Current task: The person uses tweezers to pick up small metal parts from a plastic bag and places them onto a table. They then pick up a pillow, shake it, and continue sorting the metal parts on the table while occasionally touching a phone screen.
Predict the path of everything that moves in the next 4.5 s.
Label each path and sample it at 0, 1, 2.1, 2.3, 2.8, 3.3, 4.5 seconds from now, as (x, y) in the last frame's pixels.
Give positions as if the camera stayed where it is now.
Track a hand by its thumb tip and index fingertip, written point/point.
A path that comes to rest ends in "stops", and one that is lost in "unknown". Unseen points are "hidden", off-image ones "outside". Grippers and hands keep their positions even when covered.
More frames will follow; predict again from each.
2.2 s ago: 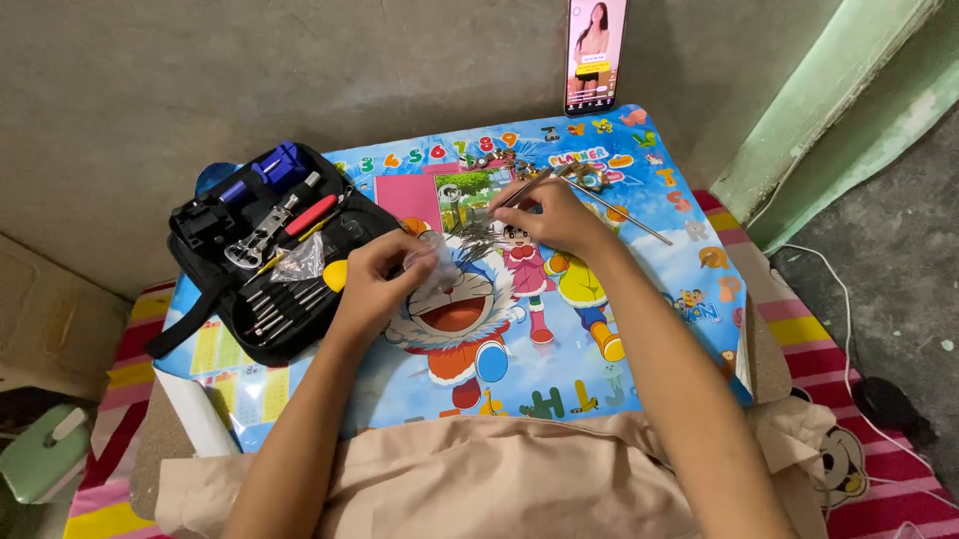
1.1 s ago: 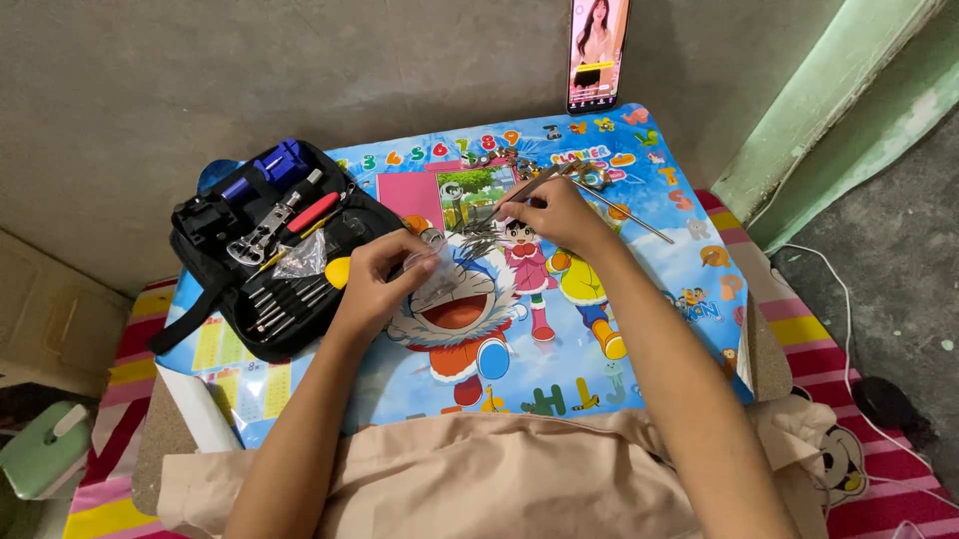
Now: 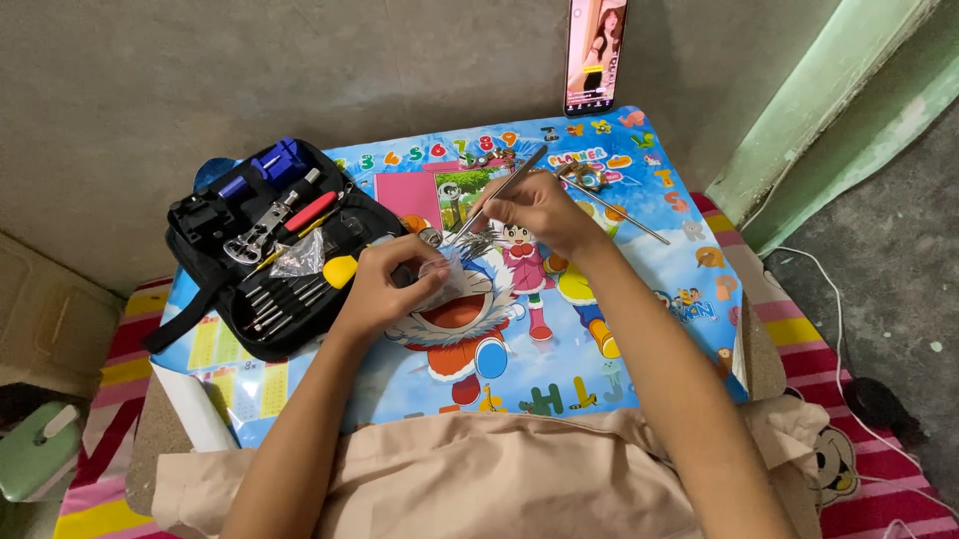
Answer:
metal tweezers: (501, 192) (487, 202) (487, 202) (491, 198) (509, 175) (491, 182) (482, 206)
small clear plastic bag: (441, 274) (407, 241) (402, 239) (404, 240) (422, 247) stops
left hand: (443, 278)/(448, 263) (414, 235)/(408, 235) (406, 231)/(400, 229) (407, 233)/(402, 231) (433, 249)/(425, 239) (433, 249)/(426, 236) (420, 239)/(414, 232)
right hand: (479, 205)/(472, 223) (462, 220)/(465, 221) (471, 219)/(465, 219) (474, 213)/(470, 216) (492, 180)/(478, 189) (472, 191)/(460, 197) (463, 216)/(467, 220)

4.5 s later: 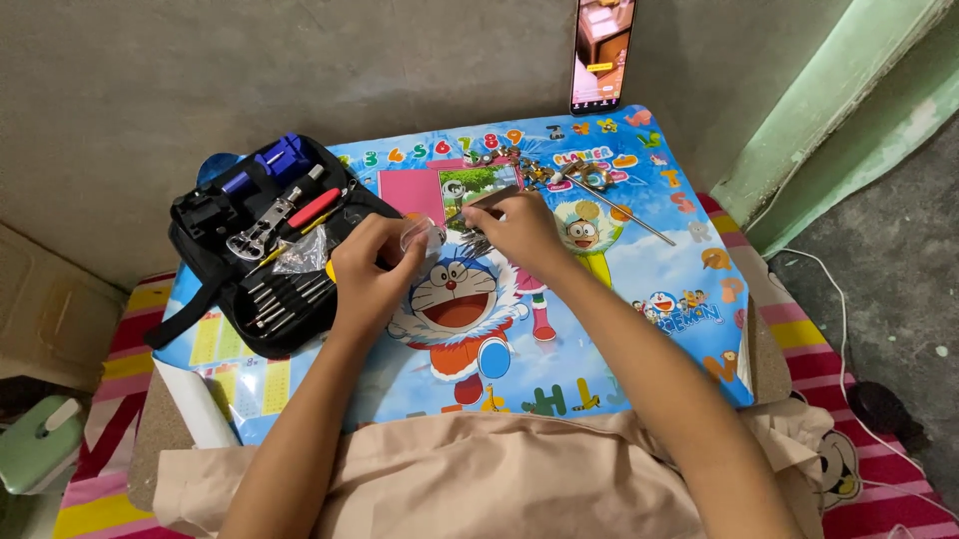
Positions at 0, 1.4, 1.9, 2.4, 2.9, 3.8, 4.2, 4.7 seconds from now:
metal tweezers: (485, 204) (483, 191) (485, 193) (481, 196) (480, 199) (493, 188) (507, 192) (508, 192)
right hand: (467, 213)/(470, 217) (463, 194)/(461, 226) (461, 199)/(459, 227) (459, 204)/(456, 228) (457, 208)/(458, 228) (473, 200)/(479, 226) (493, 199)/(504, 219) (495, 197)/(505, 218)

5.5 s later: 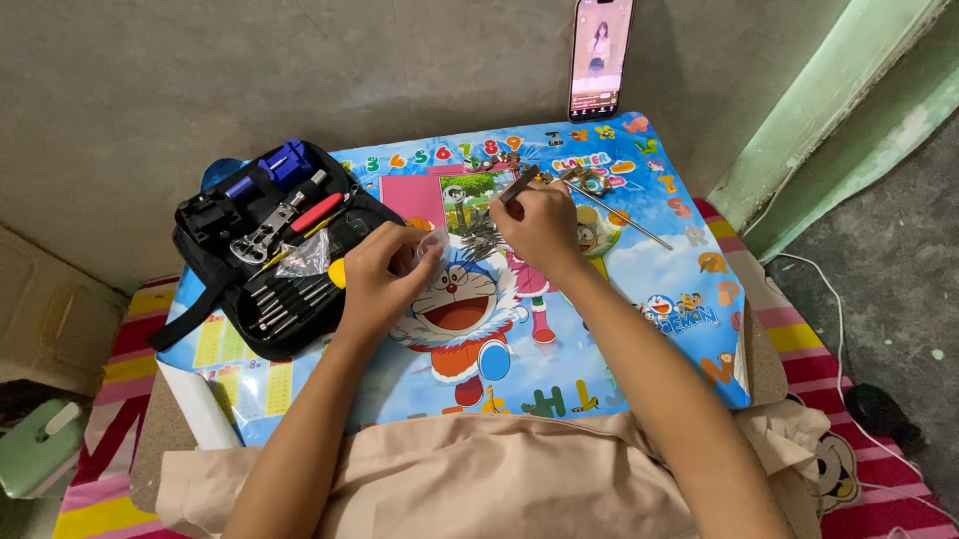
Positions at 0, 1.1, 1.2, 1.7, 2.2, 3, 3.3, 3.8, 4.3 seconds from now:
small clear plastic bag: (432, 247) (450, 264) stops
left hand: (440, 249)/(431, 236) (454, 268)/(449, 252) (455, 267)/(448, 251) (457, 268)/(451, 258) (458, 270)/(452, 263) (456, 272)/(452, 264) (457, 272)/(452, 264) (453, 268)/(449, 258) (450, 267)/(445, 260)

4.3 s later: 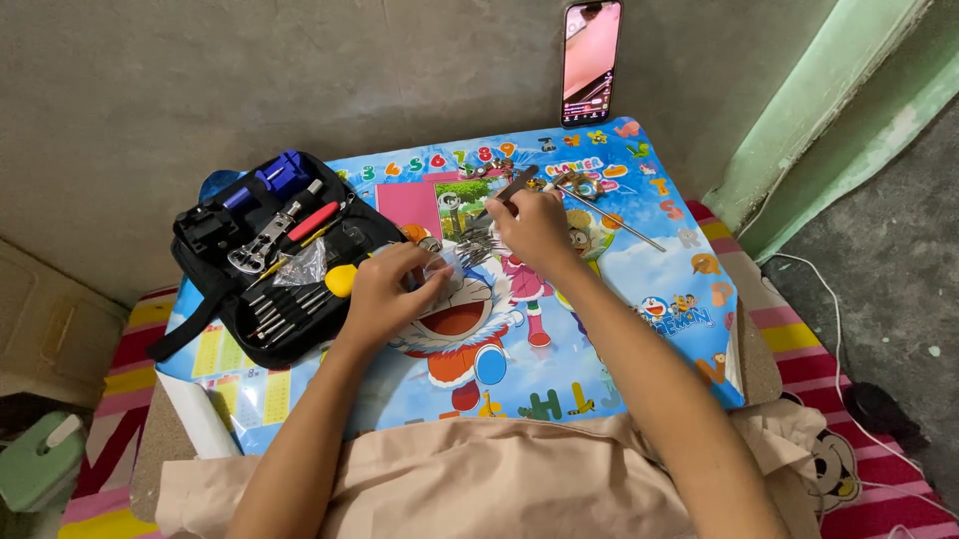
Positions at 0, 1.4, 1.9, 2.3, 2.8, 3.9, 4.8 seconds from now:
metal tweezers: (503, 196) (528, 183) (525, 177) (506, 196) (489, 211) (492, 207) (488, 224)
small clear plastic bag: (444, 269) (446, 270) (446, 269) (447, 271) (446, 275) (441, 273) (428, 254)
left hand: (447, 272)/(442, 265) (449, 272)/(444, 264) (450, 273)/(445, 266) (452, 274)/(445, 267) (446, 272)/(447, 260) (441, 268)/(439, 261) (434, 259)/(429, 250)
right hand: (490, 202)/(498, 217) (504, 190)/(498, 206) (505, 176)/(510, 218) (480, 207)/(492, 244) (469, 228)/(471, 250) (473, 216)/(476, 243) (469, 250)/(476, 259)

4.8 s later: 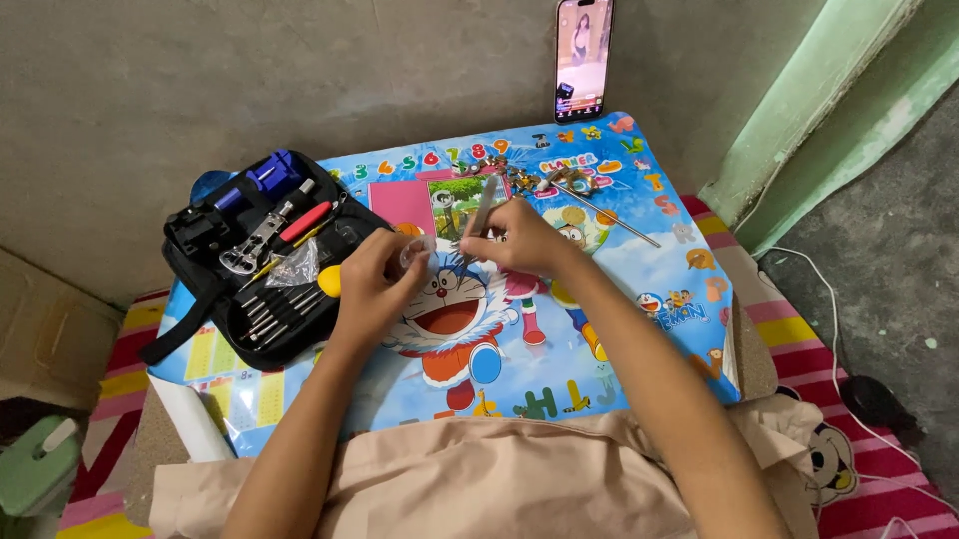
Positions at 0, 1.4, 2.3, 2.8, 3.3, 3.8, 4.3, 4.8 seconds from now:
metal tweezers: (479, 220) (454, 237) (454, 235) (468, 219) (463, 221) (473, 201) (506, 202) (488, 213)
right hand: (461, 246)/(468, 256) (444, 254)/(479, 269) (443, 255)/(478, 268) (461, 246)/(485, 259) (460, 244)/(486, 259) (462, 225)/(486, 251) (472, 203)/(488, 241) (459, 213)/(484, 250)

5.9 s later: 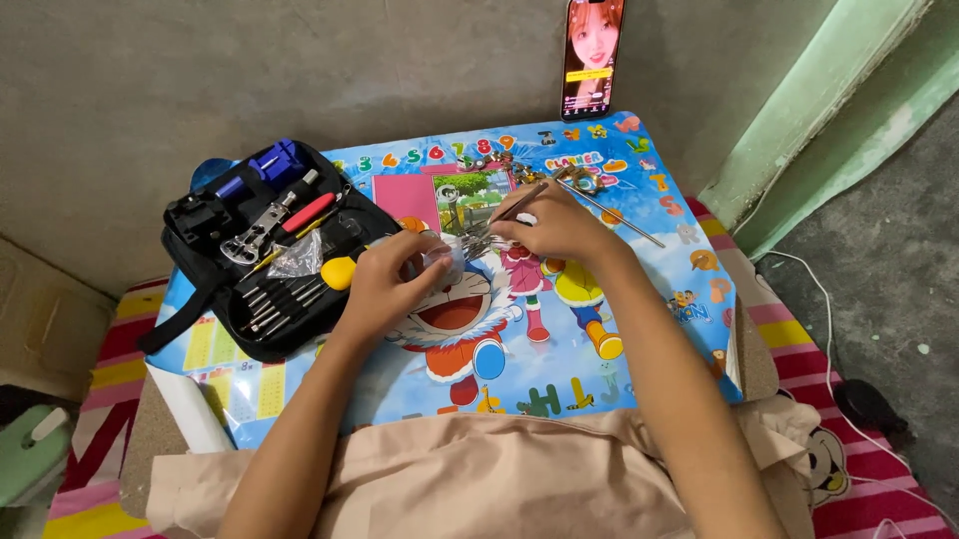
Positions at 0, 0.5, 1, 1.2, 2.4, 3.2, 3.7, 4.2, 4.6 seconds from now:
metal tweezers: (509, 211) (505, 210) (505, 209) (506, 207) (513, 187) (522, 200) (521, 220) (587, 228) (583, 236)
right hand: (496, 220)/(503, 234) (495, 226)/(497, 238) (492, 221)/(501, 240) (492, 221)/(504, 244) (492, 195)/(501, 232) (501, 219)/(519, 242) (509, 245)/(537, 257) (573, 252)/(573, 258) (564, 257)/(557, 262)

